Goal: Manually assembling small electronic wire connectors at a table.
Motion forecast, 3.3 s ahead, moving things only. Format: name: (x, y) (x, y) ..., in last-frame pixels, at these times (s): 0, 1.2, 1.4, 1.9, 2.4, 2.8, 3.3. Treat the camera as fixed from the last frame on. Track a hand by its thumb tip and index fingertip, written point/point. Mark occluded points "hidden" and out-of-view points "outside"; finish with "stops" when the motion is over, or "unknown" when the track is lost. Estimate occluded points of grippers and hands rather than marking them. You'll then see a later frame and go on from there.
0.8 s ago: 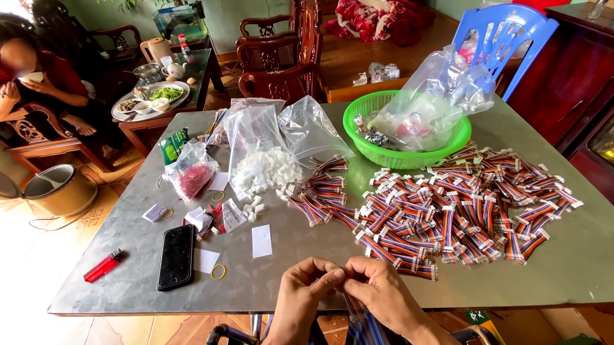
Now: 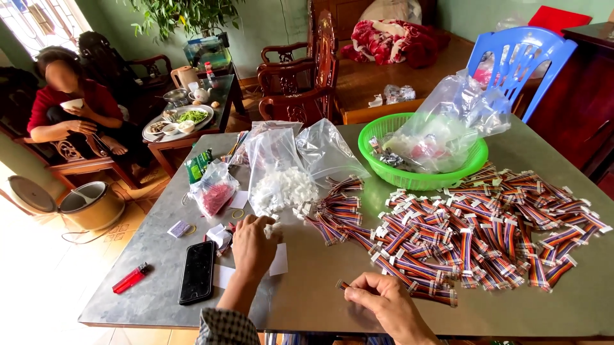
multicolored ribbon wire: (344, 287) (354, 280) (359, 277) (356, 291) stops
small white connector housing: hidden hidden (333, 262) (347, 284) stops
left hand: (278, 232)/(273, 222) (308, 246)/(307, 244) (334, 266)/(336, 265) (342, 280)/(348, 275) (344, 285)/(350, 281) stops
right hand: (348, 291)/(348, 301) (355, 286)/(358, 297) (363, 282)/(357, 287) (356, 292)/(354, 300) (357, 292)/(362, 309) (355, 294)/(360, 310) (355, 293)/(354, 303)

